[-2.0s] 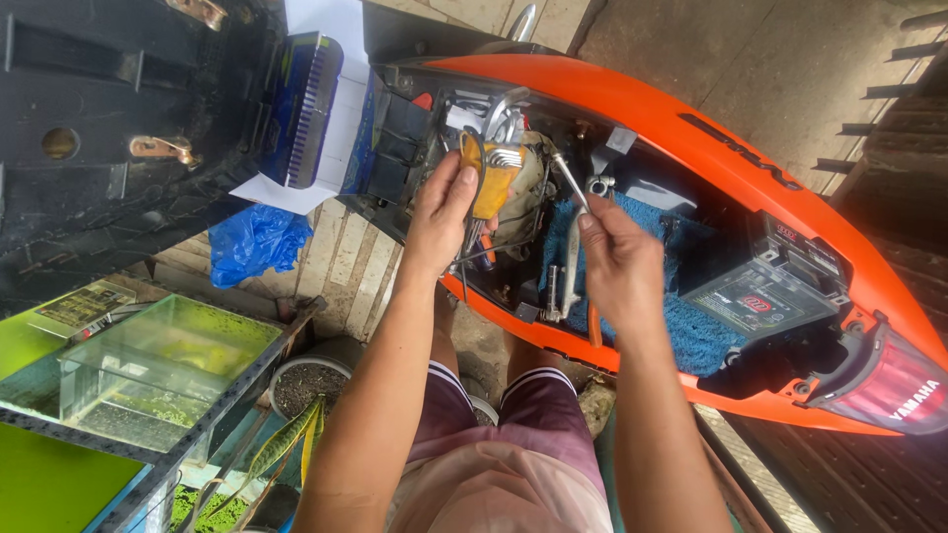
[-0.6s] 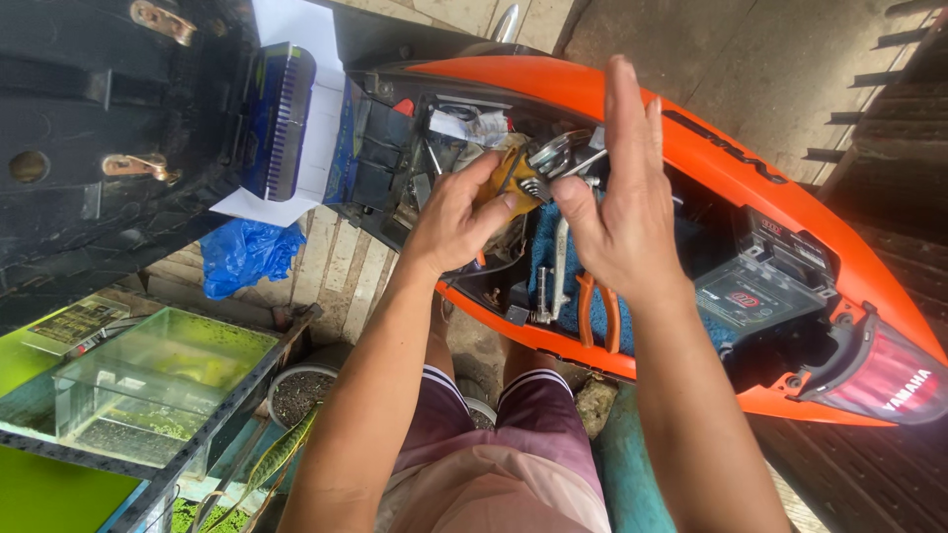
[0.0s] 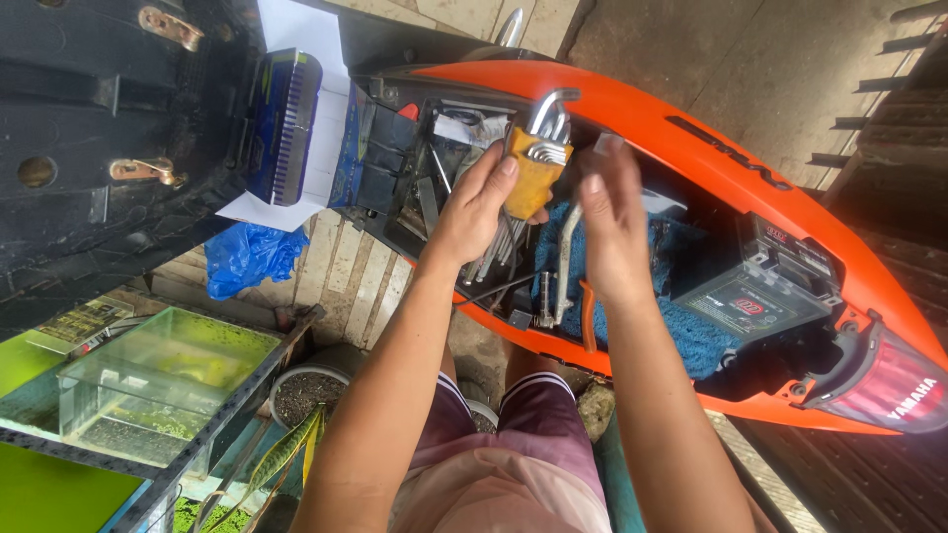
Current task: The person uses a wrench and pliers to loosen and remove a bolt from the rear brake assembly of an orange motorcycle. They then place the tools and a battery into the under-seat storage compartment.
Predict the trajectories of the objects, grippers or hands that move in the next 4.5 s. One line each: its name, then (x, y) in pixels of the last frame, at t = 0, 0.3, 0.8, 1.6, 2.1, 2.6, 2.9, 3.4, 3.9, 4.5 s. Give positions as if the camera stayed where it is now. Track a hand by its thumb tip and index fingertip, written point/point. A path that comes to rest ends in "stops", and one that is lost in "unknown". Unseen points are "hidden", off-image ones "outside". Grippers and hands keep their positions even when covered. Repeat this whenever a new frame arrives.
hex key set in yellow holder: (533, 169) (550, 163) (579, 160) (592, 168) (516, 177) (481, 226) stops
black wire with copper ends: (496, 290) (495, 283) (493, 274) (381, 199) (280, 205) (406, 230) (543, 237) (483, 245) (447, 225) (429, 225)
left hand: (508, 161)/(533, 148) (520, 158)/(528, 126) (479, 289)/(474, 271) (399, 202)/(406, 209) (366, 257)/(376, 232) (425, 219)/(460, 180) (431, 212)/(452, 178) (452, 257)/(476, 225) (458, 230)/(474, 243) (425, 199)/(440, 184)
right hand: (591, 176)/(621, 134) (532, 189)/(541, 155) (556, 176)/(575, 154) (566, 184)/(593, 163) (514, 200)/(540, 174) (443, 328)/(440, 263) (499, 262)/(494, 259) (464, 280)/(476, 265) (469, 308)/(481, 274) (527, 300)/(525, 272)

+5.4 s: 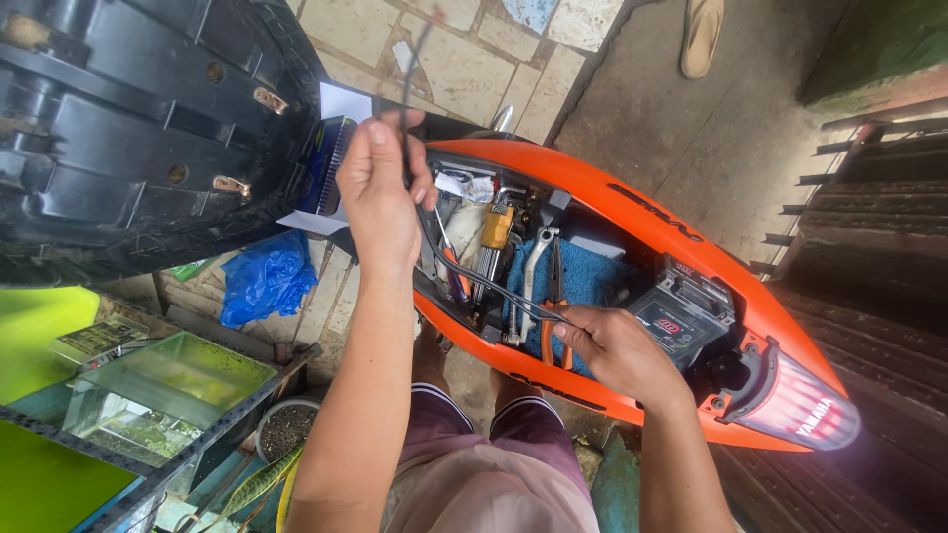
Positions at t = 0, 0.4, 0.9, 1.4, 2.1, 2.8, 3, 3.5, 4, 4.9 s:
black wire with copper ends: (441, 255) (455, 265) (581, 267) (733, 270) (681, 275) (601, 311) (576, 287) (486, 170) (483, 200) (515, 226)
black motorcycle battery: (681, 314) (681, 314) (681, 314) (631, 296) (625, 300) (576, 301) (543, 276) (419, 177) (426, 206) (462, 221)
left hand: (374, 122)/(416, 118) (402, 139)/(439, 158) (515, 220)/(452, 169) (609, 310)/(599, 243) (613, 336)/(596, 269) (570, 342)/(561, 269) (550, 318)/(528, 236) (373, 238)/(339, 214) (383, 271)/(373, 262) (439, 246)/(439, 213)
right hand: (555, 327)/(556, 320) (557, 356)/(544, 307) (590, 280)/(591, 286) (697, 264)/(729, 242) (646, 280)/(669, 278) (585, 355)/(596, 279) (557, 321)/(567, 247) (458, 216)/(467, 132) (462, 235)/(465, 155) (492, 258)/(501, 177)

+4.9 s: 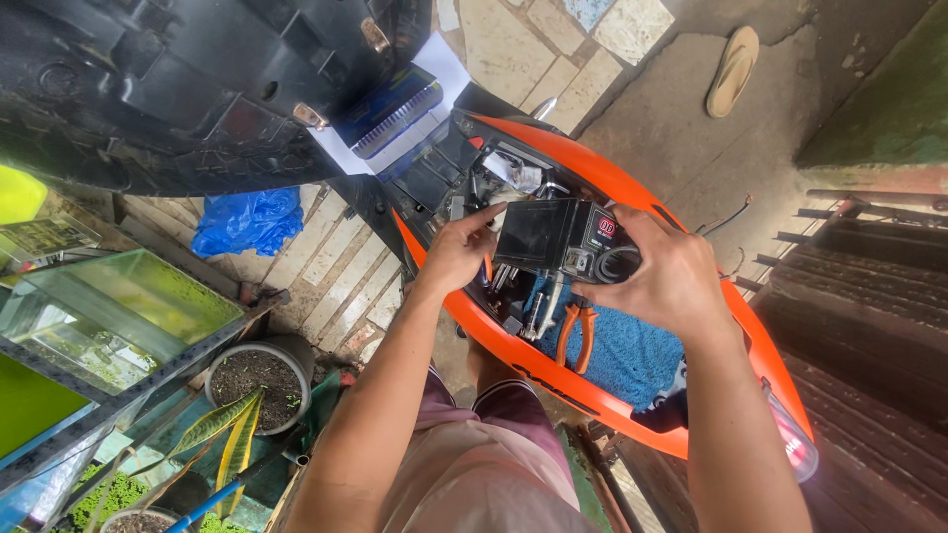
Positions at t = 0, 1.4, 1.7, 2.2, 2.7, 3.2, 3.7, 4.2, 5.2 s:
black wire with copper ends: (618, 264) (595, 253) (606, 248) (603, 257) (575, 258) (661, 160) (480, 118) (469, 111) (454, 81)
black motorcycle battery: (558, 240) (534, 235) (539, 227) (536, 238) (541, 246) (475, 234) (424, 148) (417, 131) (403, 114)
blue cardboard battery box with white flaps: (394, 114) (482, 162) (467, 233) (512, 223) (533, 231) (476, 225) (413, 136) (409, 129) (395, 111)
left hand: (495, 240)/(504, 204) (468, 221)/(418, 157) (469, 274)/(455, 197) (494, 290)/(476, 206) (516, 297)/(503, 204) (463, 280)/(427, 209) (433, 198)/(368, 137) (436, 179)/(379, 136) (420, 155)/(348, 116)
right hand: (580, 288)/(617, 207) (569, 282)/(592, 198) (575, 278)/(602, 190) (576, 286)/(597, 199) (560, 287)/(566, 200) (600, 194)/(640, 127) (464, 149)/(474, 130) (448, 125)/(451, 90) (435, 97)/(450, 77)

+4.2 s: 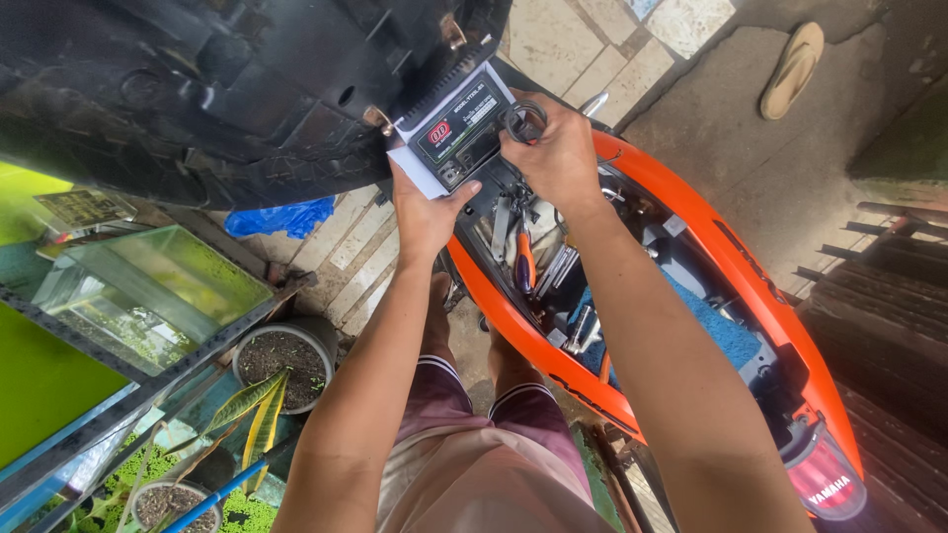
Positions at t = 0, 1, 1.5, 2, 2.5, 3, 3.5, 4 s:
black wire with copper ends: (524, 121) (510, 85) (500, 66) (497, 93) (577, 167) (613, 241) (640, 268) (543, 260)
black motorcycle battery: (461, 132) (446, 108) (437, 118) (434, 121) (466, 159) stops
blue cardboard battery box with white flaps: (455, 133) (440, 108) (429, 115) (428, 118) (458, 159) stops
left hand: (479, 188)/(420, 137) (464, 162)/(390, 116) (451, 159)/(388, 125) (450, 169)/(391, 131) (483, 234)/(468, 202) (587, 294)/(585, 269) (602, 303)/(598, 304) (528, 241)/(534, 256)
right hand: (501, 135)/(506, 96) (488, 102)/(505, 78) (484, 88)/(500, 84) (476, 111)/(504, 79) (560, 165)/(569, 180) (613, 223)/(595, 252) (649, 247)/(643, 257) (565, 294)/(563, 257)

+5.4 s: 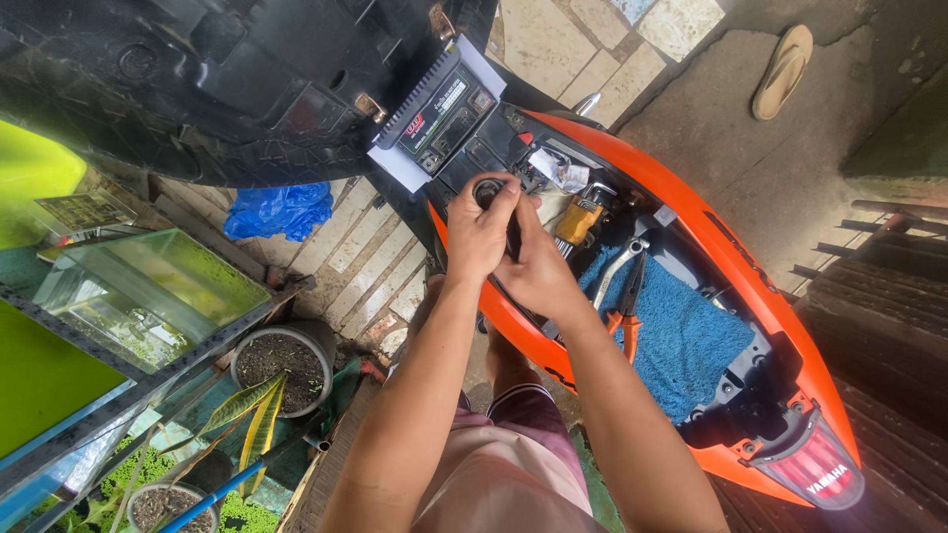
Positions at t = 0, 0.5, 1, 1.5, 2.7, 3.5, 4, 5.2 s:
black wire with copper ends: (496, 200) (494, 193) (501, 173) (486, 168) (473, 158) (482, 133) (488, 117) (488, 117)
blue cardboard battery box with white flaps: (438, 118) (438, 118) (438, 118) (438, 118) (438, 118) (438, 118) (438, 118) (468, 94)
left hand: (516, 186)/(518, 184) (497, 172)/(504, 171) (489, 226)/(462, 170) (484, 225)/(447, 159) (481, 216)/(454, 164) (476, 229)/(452, 181) (463, 192)/(395, 152) (458, 141)/(417, 92)
right hand: (494, 252)/(502, 187) (500, 216)/(512, 167) (503, 180)/(502, 150) (486, 170)/(485, 144) (474, 148)/(495, 138) (462, 148)/(469, 137) (578, 226)/(581, 208) (524, 116)/(542, 52)

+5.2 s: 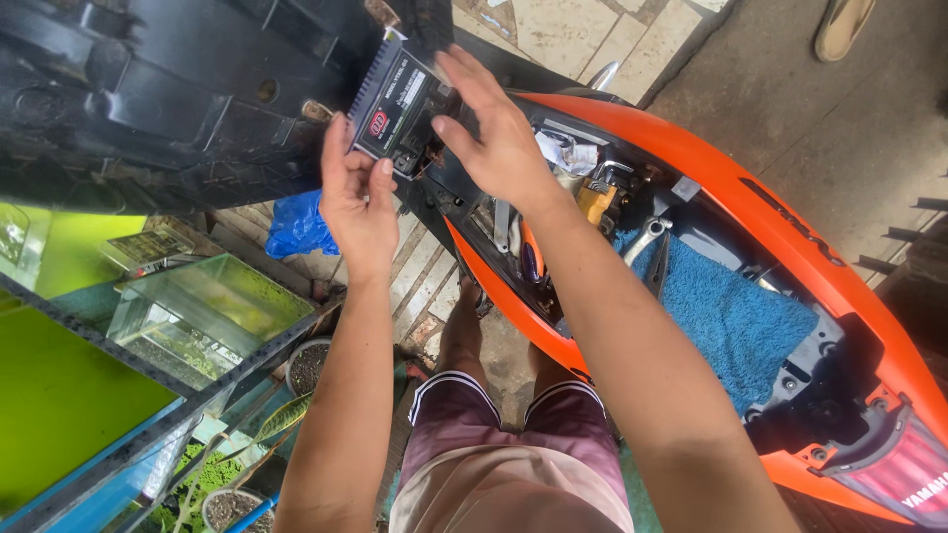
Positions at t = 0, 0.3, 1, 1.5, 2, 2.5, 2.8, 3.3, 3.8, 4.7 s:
hex key set in yellow holder: (595, 201) (595, 201) (595, 201) (595, 201) (595, 201) (595, 201) (595, 201) (595, 201) (617, 192) (666, 237)
orange-handled screwdriver: (530, 249) (530, 249) (565, 226) (621, 226) (621, 226) (588, 217) (568, 203) (566, 208) (565, 167) hidden
small plastic packet with white paper: (566, 152) (566, 152) (566, 152) (566, 152) (566, 152) (566, 152) (560, 132) (590, 203) (586, 187) (586, 187)
left hand: (387, 163)/(327, 120) (444, 229)/(438, 218) (575, 212)/(545, 168) (585, 178)/(591, 142) (586, 125)/(592, 113) (580, 189)/(559, 173) (561, 192)/(556, 187) (561, 202)/(552, 179) (628, 216)/(614, 184) (694, 263)/(685, 232)
right hand: (445, 126)/(446, 55) (555, 211)/(554, 193) (660, 249)/(663, 233) (645, 242)/(649, 224) (638, 248)/(640, 231) (613, 174)/(630, 149) (611, 143)/(620, 133) (625, 228)/(637, 239) (650, 283)/(651, 281) (696, 273)/(735, 218)

